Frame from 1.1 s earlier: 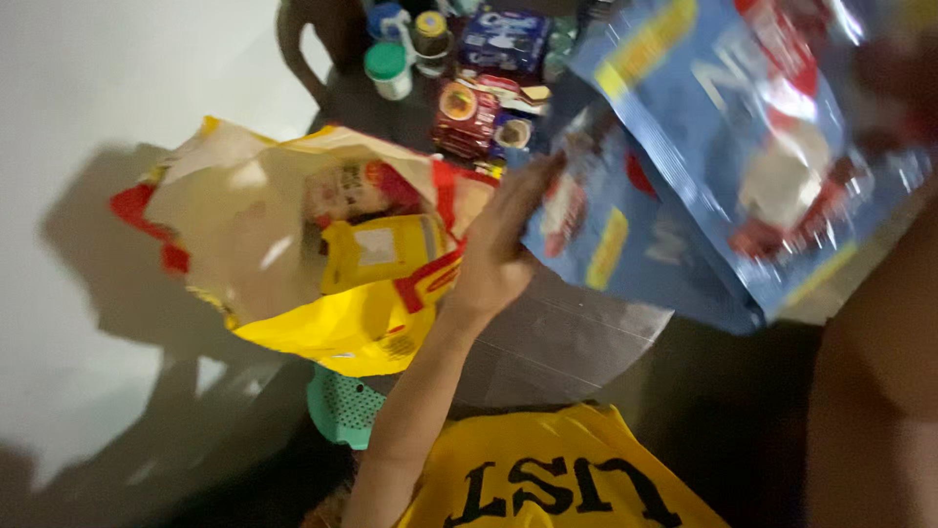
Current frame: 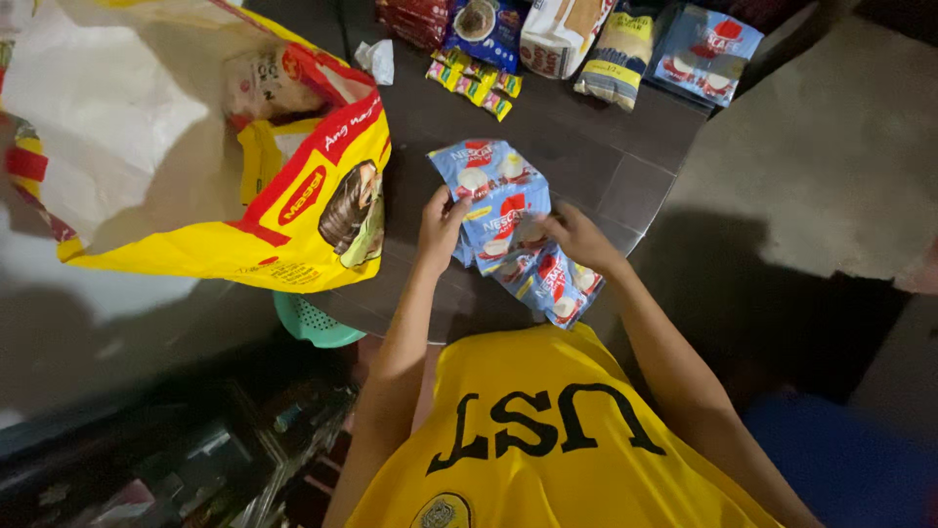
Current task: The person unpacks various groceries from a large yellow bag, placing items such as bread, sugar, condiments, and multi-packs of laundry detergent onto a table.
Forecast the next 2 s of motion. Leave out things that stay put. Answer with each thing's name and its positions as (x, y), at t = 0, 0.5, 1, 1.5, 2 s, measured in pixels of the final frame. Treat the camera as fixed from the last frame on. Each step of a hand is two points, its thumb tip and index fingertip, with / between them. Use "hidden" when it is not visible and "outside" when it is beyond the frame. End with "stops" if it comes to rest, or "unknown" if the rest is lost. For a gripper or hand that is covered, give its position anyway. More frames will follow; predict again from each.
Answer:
strip of light blue Nescafe sachets: (513, 232) (517, 214) (514, 242) (508, 243) (542, 229)
left hand: (469, 201)/(470, 196) (478, 211)/(476, 200) (466, 262)/(471, 260) (440, 188)/(406, 174) (505, 252)/(515, 196)
right hand: (540, 223)/(551, 206) (545, 184)/(546, 163) (563, 260)/(561, 253) (548, 267)/(545, 238) (610, 146)/(546, 168)

